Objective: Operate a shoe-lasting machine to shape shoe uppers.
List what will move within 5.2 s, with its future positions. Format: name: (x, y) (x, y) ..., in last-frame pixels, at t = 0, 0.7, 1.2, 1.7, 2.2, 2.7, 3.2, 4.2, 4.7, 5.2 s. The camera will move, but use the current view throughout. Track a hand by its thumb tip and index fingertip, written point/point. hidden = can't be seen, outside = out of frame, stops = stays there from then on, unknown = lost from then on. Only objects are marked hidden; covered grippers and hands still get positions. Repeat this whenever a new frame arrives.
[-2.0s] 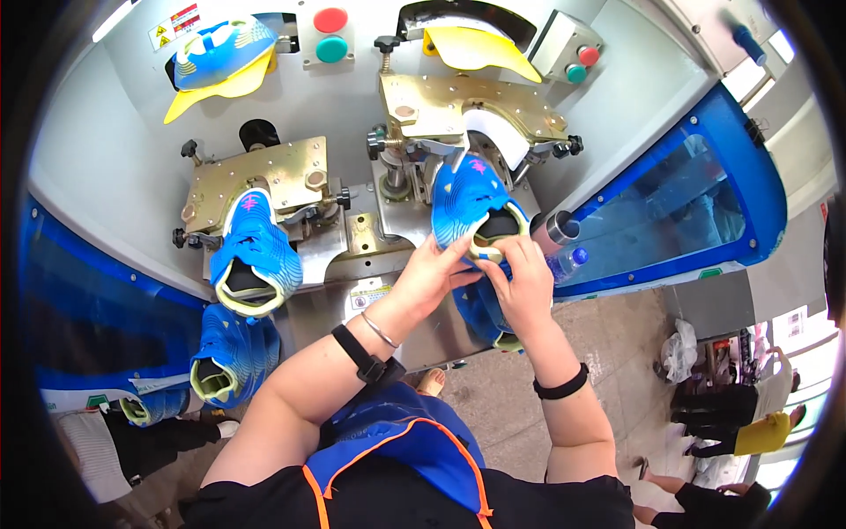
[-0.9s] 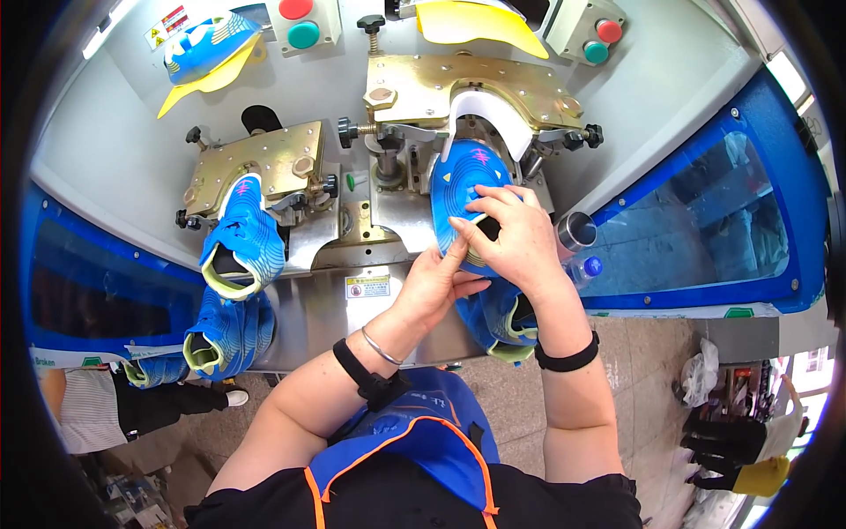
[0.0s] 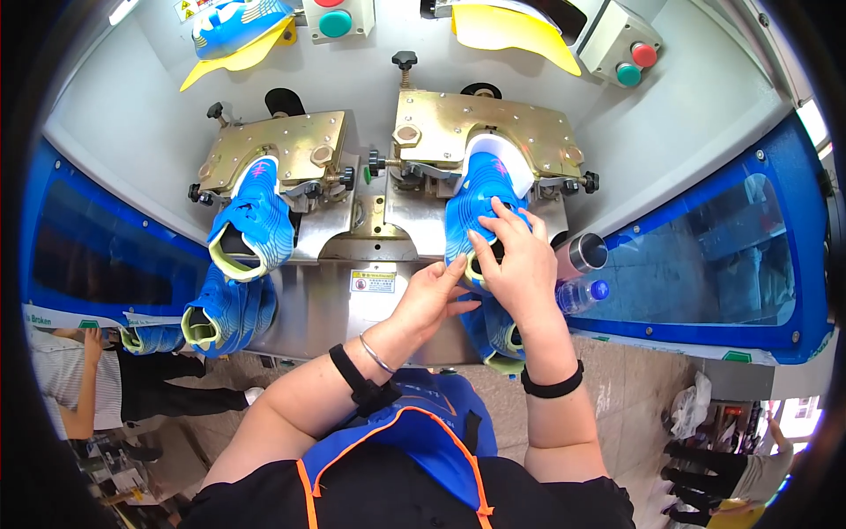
blue shoe upper: (485, 212) (493, 212) (499, 220) (464, 325) (459, 312) (485, 217) (483, 213) stops
left hand: (462, 256)/(470, 269) (483, 244)/(483, 241) (497, 228)/(501, 229) (417, 339)/(440, 307) (427, 324)/(445, 320) (456, 228)/(481, 227) (451, 221)/(475, 220) (452, 224)/(471, 225) stops
right hand: (472, 240)/(487, 223) (539, 256)/(544, 233) (524, 365)/(499, 359) (572, 333)/(551, 316) (496, 241)/(506, 236) (467, 220)/(490, 190) (463, 217)/(481, 190) (469, 219)/(478, 191) (472, 218)/(478, 190) (478, 219)/(479, 190)

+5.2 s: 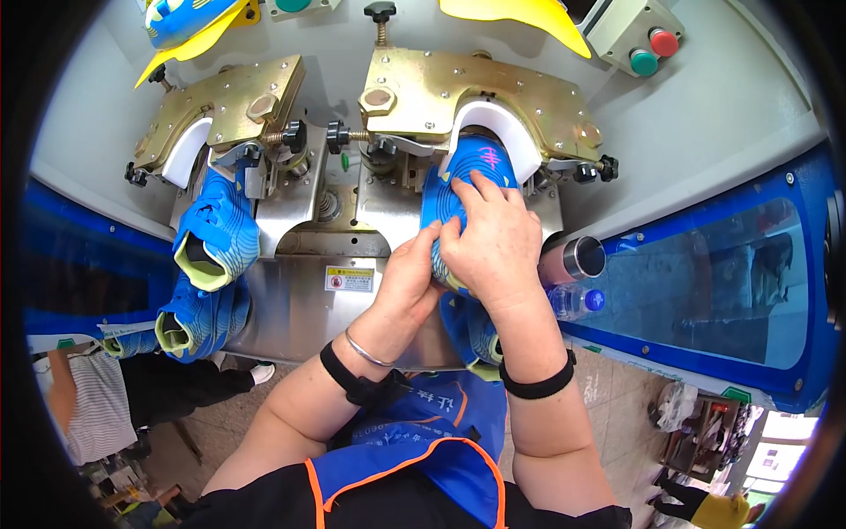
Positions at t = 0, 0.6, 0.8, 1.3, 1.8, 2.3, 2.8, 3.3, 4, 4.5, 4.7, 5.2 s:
stack of blue shoe uppers: (202, 319) (202, 319) (202, 319) (202, 319) (202, 319) (202, 319) (202, 319) (208, 303) (285, 317) (316, 342) (298, 351) (257, 357)
left hand: (433, 222)/(451, 224) (432, 244)/(445, 261) (432, 246)/(444, 263) (433, 254)/(440, 268) (434, 251)/(440, 264) (418, 270)/(438, 283) (262, 315)/(257, 313) (166, 306)/(158, 299) (241, 293)/(259, 303) (276, 317)/(292, 320) (251, 339)/(280, 333) (218, 355)/(241, 343)
right hand: (462, 220)/(465, 185) (462, 224)/(466, 184) (457, 223)/(464, 183) (451, 225)/(462, 185) (454, 225)/(462, 184) (452, 228)/(464, 185) (412, 387)/(417, 389) (395, 381)/(400, 377) (297, 299)/(300, 304) (324, 323)/(323, 327) (296, 328)/(302, 325) (231, 292)/(232, 268)

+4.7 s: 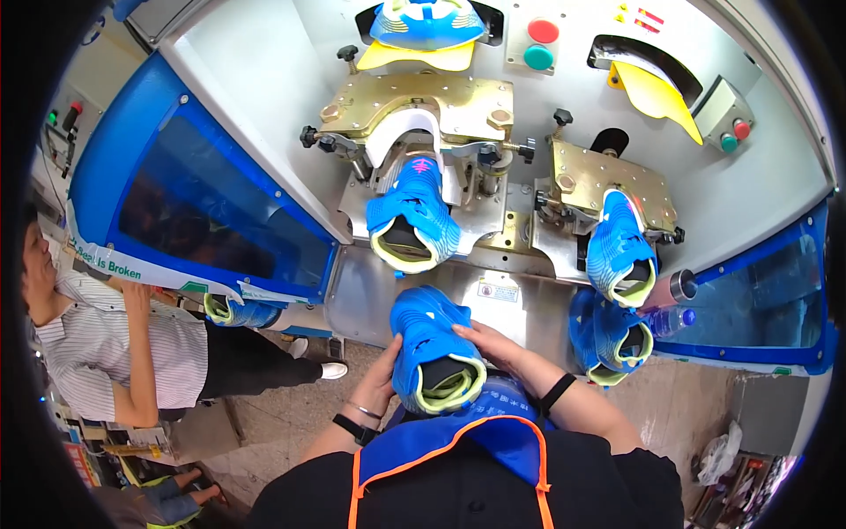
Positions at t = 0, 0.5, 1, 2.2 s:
blue shoe upper: (412, 217) (418, 216) (441, 332) (508, 319)
stack of blue shoe uppers: (435, 350) (387, 352) hidden hidden
stack of blue shoe uppers: (609, 335) (609, 335) (609, 335) (561, 330)
left hand: (400, 332)/(421, 333) (353, 344)/(377, 336) (408, 315)/(426, 309) (502, 306)/(507, 294)
right hand: (454, 326)/(446, 327) (418, 283)/(429, 262) (473, 398)/(471, 353) (591, 332)/(574, 326)

